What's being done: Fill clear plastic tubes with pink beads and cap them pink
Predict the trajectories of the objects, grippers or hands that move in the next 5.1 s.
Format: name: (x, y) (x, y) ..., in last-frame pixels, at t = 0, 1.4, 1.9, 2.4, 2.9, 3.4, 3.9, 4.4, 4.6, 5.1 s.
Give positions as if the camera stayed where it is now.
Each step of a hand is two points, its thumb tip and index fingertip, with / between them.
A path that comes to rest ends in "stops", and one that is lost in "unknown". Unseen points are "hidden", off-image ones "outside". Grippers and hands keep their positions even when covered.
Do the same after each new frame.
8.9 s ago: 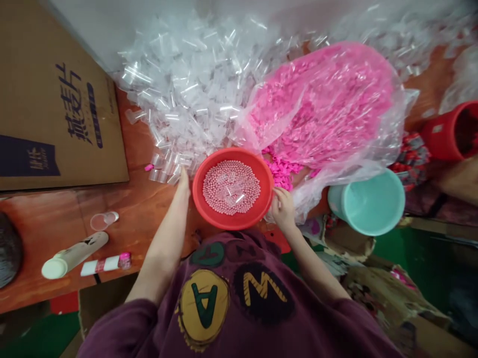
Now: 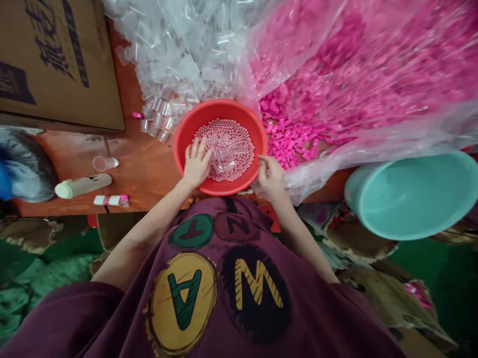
clear plastic tube: hidden (235, 157) (229, 151) (224, 150) (234, 141) (240, 146) (238, 146) (211, 164) (207, 169) (218, 164)
left hand: (208, 162)/(211, 144) (224, 157)/(228, 155) (226, 157)/(230, 149) (228, 153)/(227, 146) (232, 145)/(235, 144) (242, 153)/(243, 143) (240, 153)/(238, 144) (214, 167)/(215, 161) (209, 165)/(209, 167) (221, 162)/(220, 159)
right hand: (260, 163)/(254, 155) (233, 160)/(236, 141) (233, 151)/(237, 149) (226, 149)/(224, 155) (285, 150)/(285, 154) (278, 149)/(283, 147) (251, 143)/(248, 137) (234, 157)/(231, 149) (279, 150)/(276, 148) (272, 149)/(277, 146)

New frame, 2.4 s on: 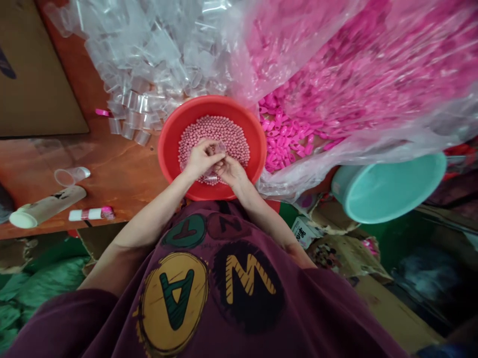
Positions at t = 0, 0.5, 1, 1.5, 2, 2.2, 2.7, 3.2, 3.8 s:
clear plastic tube: (217, 150) (228, 137) (234, 147) (235, 157) (204, 176) (201, 183) (214, 180) (208, 177) (202, 194)
pink plastic cap: hidden hidden hidden hidden hidden hidden (274, 152) (212, 177) (205, 193)
left hand: (222, 154)/(220, 145) (225, 143)/(228, 141) (238, 154)/(238, 143) (239, 163)/(236, 150) (210, 176)/(210, 169) (204, 176)/(204, 177) (219, 175)/(217, 169) (221, 179)/(217, 164) (217, 183)/(217, 174)
right hand: (218, 149)/(217, 155) (281, 146)/(281, 150) (273, 144)/(278, 140) (251, 151)/(246, 142) (231, 163)/(227, 153) (276, 148)/(273, 145) (271, 151)/(275, 146) (227, 180)/(214, 169) (218, 188)/(210, 176)

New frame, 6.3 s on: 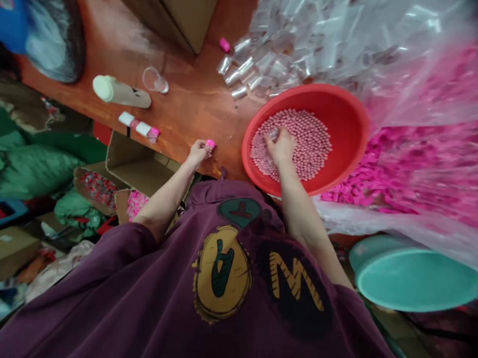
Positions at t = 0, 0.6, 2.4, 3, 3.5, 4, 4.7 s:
clear plastic tube: (273, 135) (286, 146) (306, 148) (317, 155) (315, 159) (313, 161) (309, 165)
pink plastic cap: hidden hidden hidden hidden (347, 193) (315, 202) (339, 184)
left hand: (213, 148)/(209, 145) (276, 152)/(284, 142) (306, 157)/(313, 146) (316, 165)/(321, 160) (310, 166)/(321, 155) unknown
right hand: (266, 136)/(275, 131) (294, 143)/(297, 143) (373, 180)/(367, 180) (333, 197)/(329, 198) (364, 192)/(358, 190) (314, 196)/(311, 196) (345, 188)/(341, 177)

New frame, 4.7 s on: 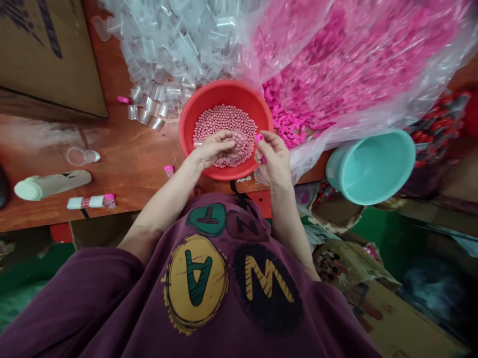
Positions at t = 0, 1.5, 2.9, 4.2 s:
clear plastic tube: (235, 140) (228, 150) (228, 170) (228, 167)
pink plastic cap: (259, 139) (235, 145) (232, 169) (229, 159)
left hand: (241, 142)/(238, 136) (237, 145)/(227, 149) (235, 163)/(229, 165) (226, 160)/(224, 161)
right hand: (261, 139)/(259, 134) (236, 152)/(230, 138) (220, 128)/(204, 132) (219, 173)/(223, 152)

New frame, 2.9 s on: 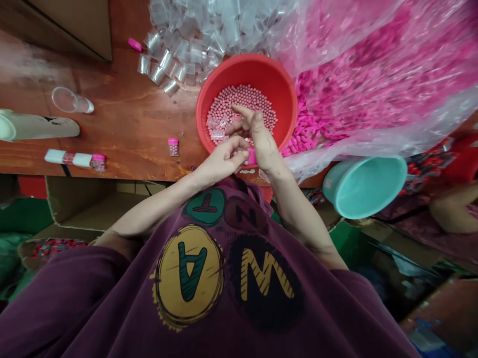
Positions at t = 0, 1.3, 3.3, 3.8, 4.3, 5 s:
clear plastic tube: (244, 156) (239, 154) hidden (156, 132) (167, 138) (181, 146)
pink plastic cap: (251, 156) (242, 146) hidden (153, 132) (177, 139) (177, 139)
left hand: (256, 150)/(248, 151) (240, 146)/(238, 147) unknown
right hand: (257, 105)/(229, 107) (228, 158)/(238, 136) unknown

